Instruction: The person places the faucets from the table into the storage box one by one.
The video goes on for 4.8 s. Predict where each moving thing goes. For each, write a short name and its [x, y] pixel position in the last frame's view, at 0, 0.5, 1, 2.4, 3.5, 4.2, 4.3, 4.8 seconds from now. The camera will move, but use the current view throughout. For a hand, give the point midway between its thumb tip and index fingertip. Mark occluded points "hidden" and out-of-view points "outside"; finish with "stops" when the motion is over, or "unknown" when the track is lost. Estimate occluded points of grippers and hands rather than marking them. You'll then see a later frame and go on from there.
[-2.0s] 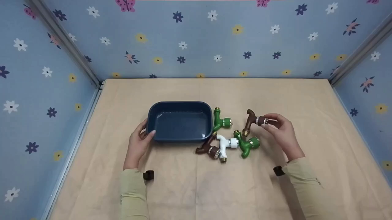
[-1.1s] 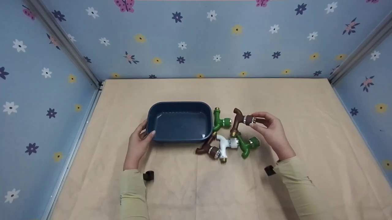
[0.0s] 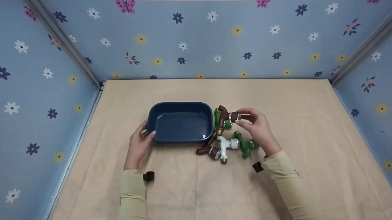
brown faucet: [225, 116] [220, 115] [217, 114] [202, 116] [192, 119] [190, 122] stops
right hand: [231, 114] [226, 112] [223, 112] [206, 113] [195, 116] [192, 117] stops

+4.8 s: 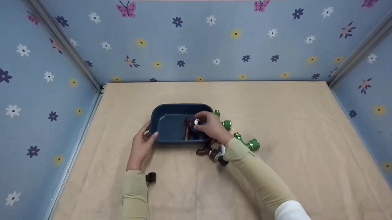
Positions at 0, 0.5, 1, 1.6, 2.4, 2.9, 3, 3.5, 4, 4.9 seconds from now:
brown faucet: [189, 123] [189, 124] [186, 125] [184, 125] [181, 125] [176, 126] stops

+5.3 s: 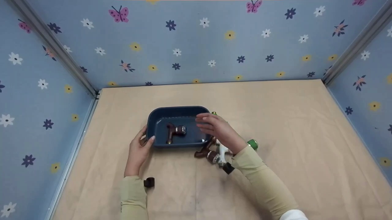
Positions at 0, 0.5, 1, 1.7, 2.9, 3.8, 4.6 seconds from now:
right hand: [195, 114] [201, 115] [210, 117] [224, 118] [245, 125] [257, 128] [259, 131]

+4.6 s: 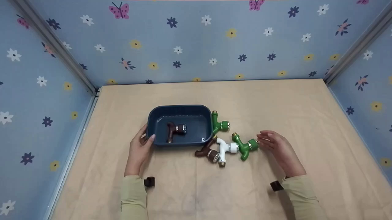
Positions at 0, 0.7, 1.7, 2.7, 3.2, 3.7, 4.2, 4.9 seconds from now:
right hand: [260, 131] [255, 132] [250, 138] [250, 140] [250, 140] [250, 139] [250, 141] [256, 144]

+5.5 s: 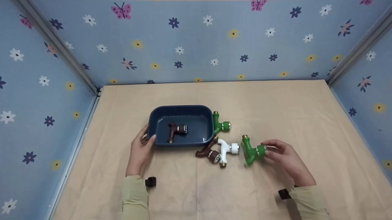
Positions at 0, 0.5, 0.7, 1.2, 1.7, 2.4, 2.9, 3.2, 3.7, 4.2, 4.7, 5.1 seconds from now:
green faucet: [252, 152] [245, 149] [242, 150] [235, 148] [226, 141] [214, 135] [208, 133] [206, 131] [200, 130] [196, 129] [195, 129] [192, 130]
right hand: [259, 146] [252, 143] [249, 144] [241, 142] [232, 134] [219, 128] [214, 126] [211, 124] [206, 122] [200, 122] [199, 121] [195, 123]

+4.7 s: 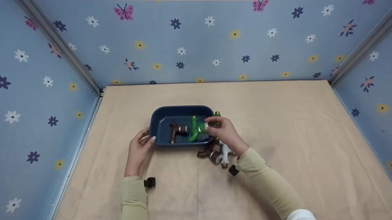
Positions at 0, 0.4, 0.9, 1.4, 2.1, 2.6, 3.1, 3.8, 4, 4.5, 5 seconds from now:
green faucet: [197, 130] [194, 130] [193, 130] [192, 131] [189, 132] stops
right hand: [201, 122] [197, 123] [195, 124] [193, 124] [190, 124] [187, 126] [188, 124] [191, 116] stops

